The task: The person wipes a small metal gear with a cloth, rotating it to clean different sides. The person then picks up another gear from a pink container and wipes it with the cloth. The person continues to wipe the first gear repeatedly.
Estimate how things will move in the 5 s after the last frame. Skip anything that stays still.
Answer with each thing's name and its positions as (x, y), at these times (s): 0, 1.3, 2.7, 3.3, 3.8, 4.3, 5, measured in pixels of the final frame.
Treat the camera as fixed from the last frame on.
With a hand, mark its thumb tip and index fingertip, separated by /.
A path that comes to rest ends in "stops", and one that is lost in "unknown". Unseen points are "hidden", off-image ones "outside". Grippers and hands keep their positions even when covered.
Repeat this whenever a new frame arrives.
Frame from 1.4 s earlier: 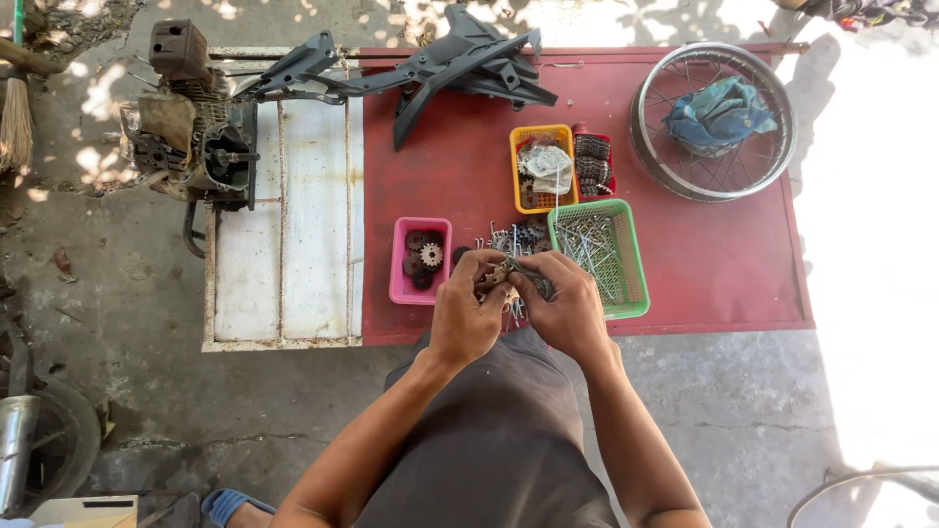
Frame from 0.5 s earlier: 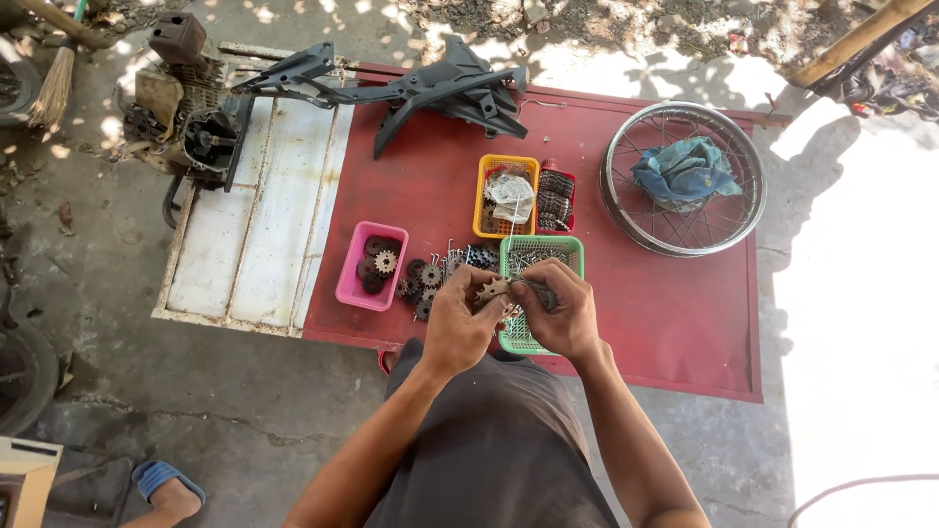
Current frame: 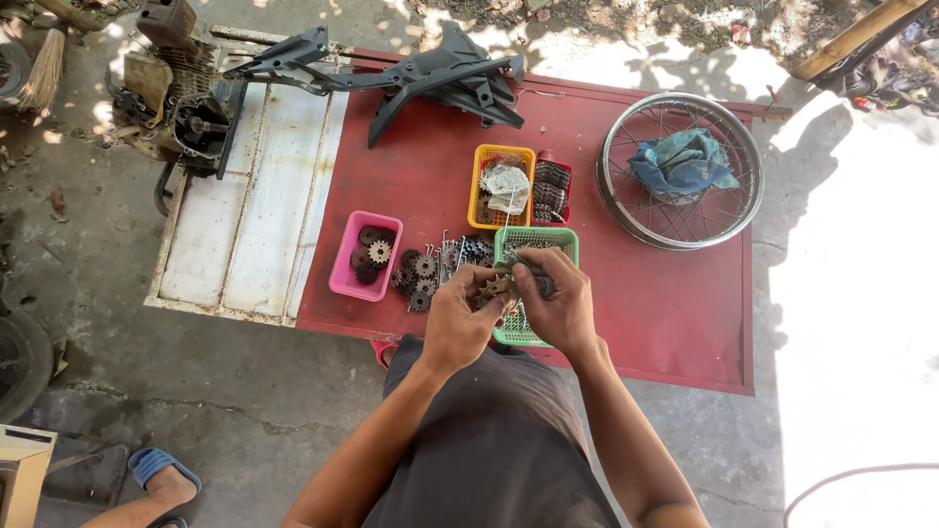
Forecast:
small metal gear: (491, 290) (369, 250) (458, 259) (479, 269) (461, 261) (409, 252) (382, 252)
small grey-green cloth: (536, 274) (401, 255) (499, 260) (521, 267) (504, 247) (453, 249) (421, 265)
left hand: (510, 295)/(503, 278) (387, 262)/(387, 238) (472, 270)/(472, 250) (492, 268)/(488, 252) (477, 267)/(474, 260) (422, 261)/(415, 250) (398, 257)/(394, 257)
right hand: (518, 264)/(515, 257) (386, 251)/(385, 232) (478, 260)/(484, 223) (500, 256)/(509, 264) (488, 239)/(489, 231) (442, 247)/(446, 226) (399, 261)/(412, 239)

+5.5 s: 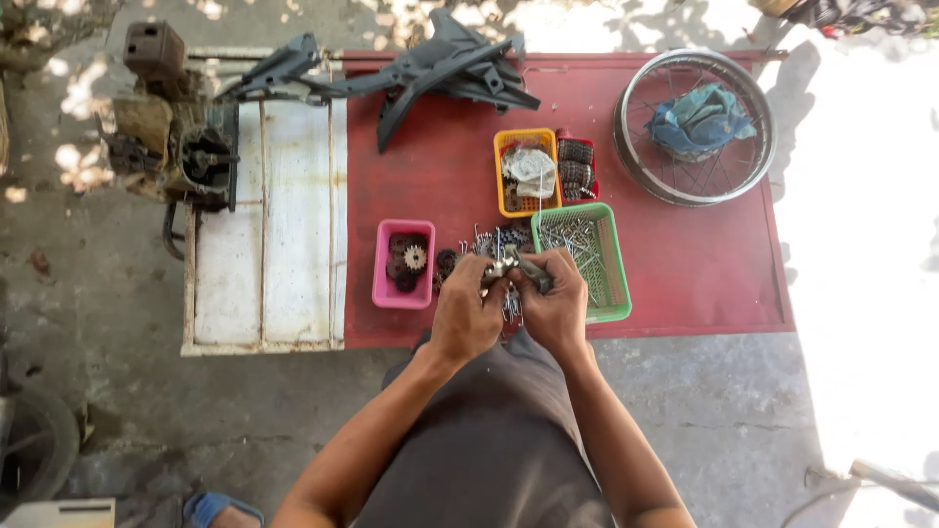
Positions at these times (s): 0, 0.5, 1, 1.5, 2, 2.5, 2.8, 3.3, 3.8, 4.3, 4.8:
small metal gear: (494, 273) (541, 273) (563, 279) (539, 283) (480, 280) (456, 284) (445, 279) (489, 273) (543, 268) (552, 277) (514, 275)
small grey-green cloth: (531, 270) (589, 242) (596, 258) (575, 271) (532, 267) (494, 276) (472, 273) (524, 271) (579, 238) (578, 250) (545, 263)
left hand: (509, 278)/(508, 274) (551, 276)/(546, 273) (574, 278)/(574, 277) (548, 284)/(545, 281) (488, 285)/(484, 285) (470, 294)/(465, 292) (459, 286)/(454, 286) (502, 279)/(501, 279) (555, 273)/(545, 277) (562, 277)/(559, 271) (527, 277)/(528, 286)
right hand: (509, 270)/(520, 266) (584, 230)/(572, 228) (582, 256)/(573, 252) (549, 270)/(557, 262) (517, 265)/(533, 274) (478, 268)/(473, 264) (460, 272)/(456, 243) (508, 262)/(506, 269) (566, 241)/(565, 230) (563, 246)/(558, 245) (528, 269)/(522, 253)

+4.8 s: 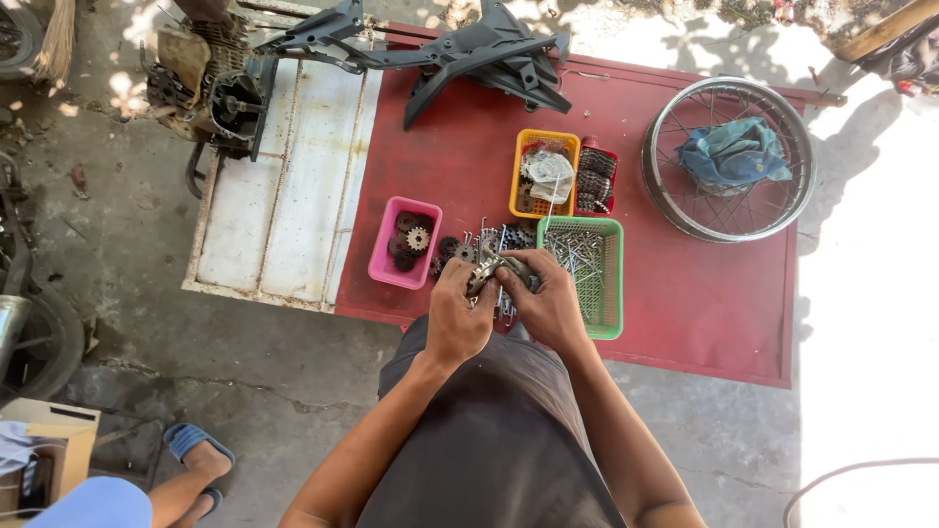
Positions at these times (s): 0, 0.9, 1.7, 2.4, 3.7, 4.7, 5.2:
small metal gear: (483, 274) (441, 262) (464, 272) (528, 272) (481, 276) (435, 277) (482, 275)
small grey-green cloth: (518, 270) (479, 274) (507, 268) (564, 256) (515, 251) (467, 287) (533, 269)
left hand: (495, 279)/(494, 288) (453, 269)/(452, 267) (475, 275)/(473, 274) (543, 274)/(542, 271) (496, 282)/(489, 289) (445, 285)/(441, 293) (490, 282)/(491, 278)
right hand: (499, 271)/(498, 255) (463, 264)/(470, 264) (493, 259)/(492, 256) (553, 249)/(548, 243) (498, 246)/(505, 244) (445, 279)/(459, 283) (521, 260)/(523, 256)

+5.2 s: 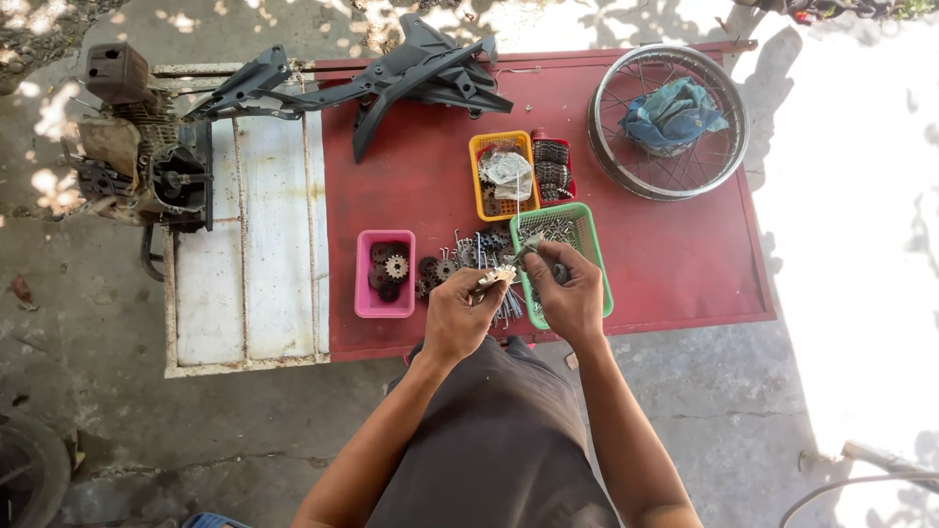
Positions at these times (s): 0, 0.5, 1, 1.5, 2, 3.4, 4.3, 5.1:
small metal gear: (494, 280) (530, 272) (504, 271) (493, 282) (505, 271) (483, 285) (517, 261) (494, 266)
small grey-green cloth: (543, 261) (565, 252) (533, 264) (524, 287) (538, 272) (521, 283) (545, 248) (526, 247)
left hand: (505, 285)/(504, 280) (544, 270)/(543, 266) (513, 274)/(510, 271) (499, 286)/(496, 285) (509, 275)/(509, 276) (501, 286)/(497, 291) (529, 263)/(526, 264) (506, 266)/(503, 266)
right hand: (529, 256)/(530, 251) (546, 249)/(540, 248) (514, 266)/(518, 258) (505, 285)/(510, 266) (520, 270)/(516, 254) (507, 269)/(506, 267) (527, 253)/(535, 239) (509, 248)/(501, 238)

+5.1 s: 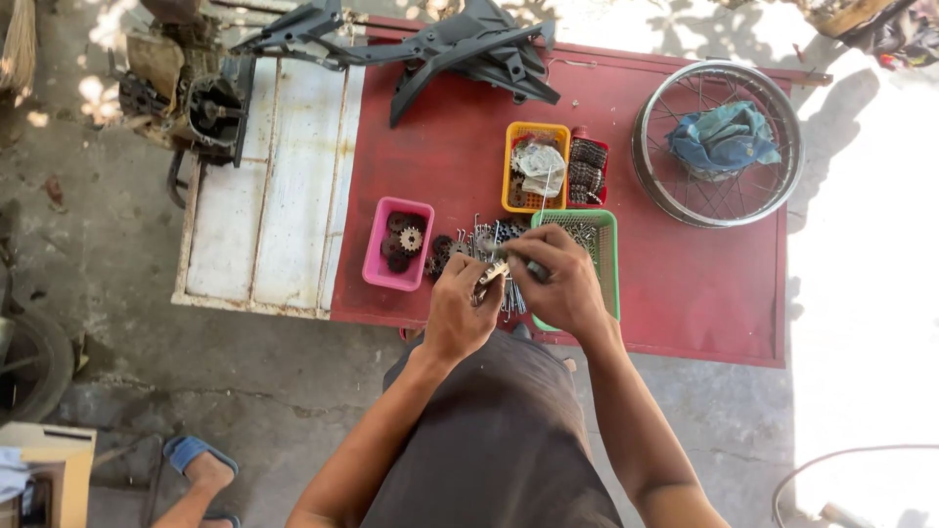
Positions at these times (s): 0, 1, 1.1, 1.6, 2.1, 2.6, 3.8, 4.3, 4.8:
small metal gear: (491, 274) (491, 282) (499, 283) (519, 279) (487, 281) (475, 282) (491, 279) (486, 287) (498, 277)
small grey-green cloth: (527, 263) (527, 283) (540, 278) (553, 282) (530, 274) (512, 278) (527, 281) (530, 282) (537, 274)
left hand: (503, 276)/(501, 276) (495, 286)/(503, 272) (508, 285)/(513, 273) (530, 287)/(528, 285) (499, 289)/(496, 279) (479, 287)/(481, 278) (502, 290)/(504, 283) (490, 297)/(486, 287) (503, 288)/(500, 282)
right hand: (510, 260)/(504, 249) (519, 278)/(523, 269) (527, 278)/(529, 271) (533, 275)/(541, 271) (508, 266)/(512, 257) (498, 270)/(494, 262) (506, 270)/(513, 264) (509, 265)/(513, 260) (518, 267)/(510, 259)

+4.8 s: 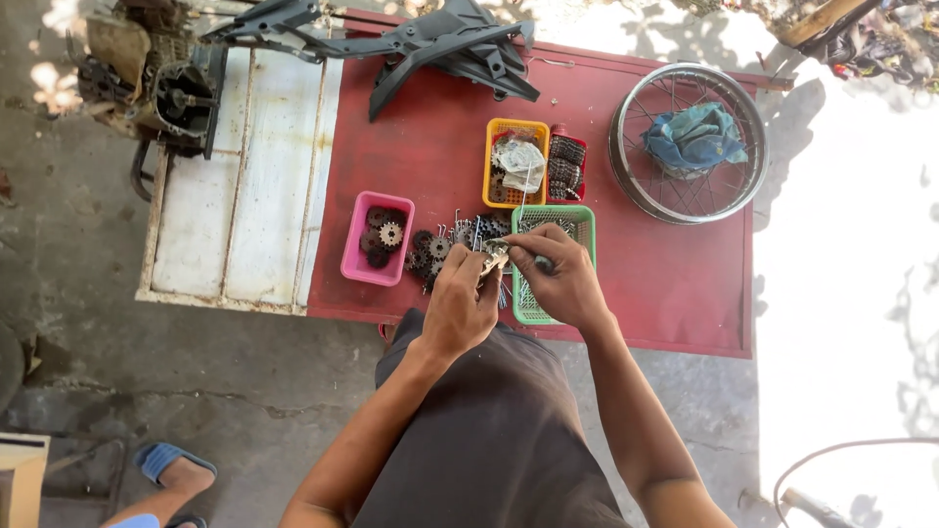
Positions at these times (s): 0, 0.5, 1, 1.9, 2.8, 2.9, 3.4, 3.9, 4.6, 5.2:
small metal gear: (493, 261) (480, 270) (469, 274) (504, 280) (457, 269) (463, 271) (494, 267) (496, 257) (467, 251) (478, 268)
small grey-green cloth: (531, 257) (512, 264) (518, 265) (540, 257) (502, 275) (519, 265) (537, 255) (537, 255) (499, 262) (520, 269)
left hand: (498, 271)/(495, 266) (498, 274)/(489, 274) (475, 277)/(473, 278) (515, 279)/(517, 271) (476, 278)/(466, 287) (472, 279)/(458, 287) (505, 267)/(502, 272) (507, 256)/(505, 253) (467, 251)/(474, 245) (482, 273)/(485, 271)
right hand: (513, 250)/(505, 242) (494, 260)/(499, 254) (502, 255)/(496, 246) (523, 255)/(522, 252) (487, 259)/(488, 257) (501, 254)/(501, 254) (514, 247)/(508, 239) (511, 257)/(513, 233) (482, 243)/(488, 241) (499, 256)/(497, 253)

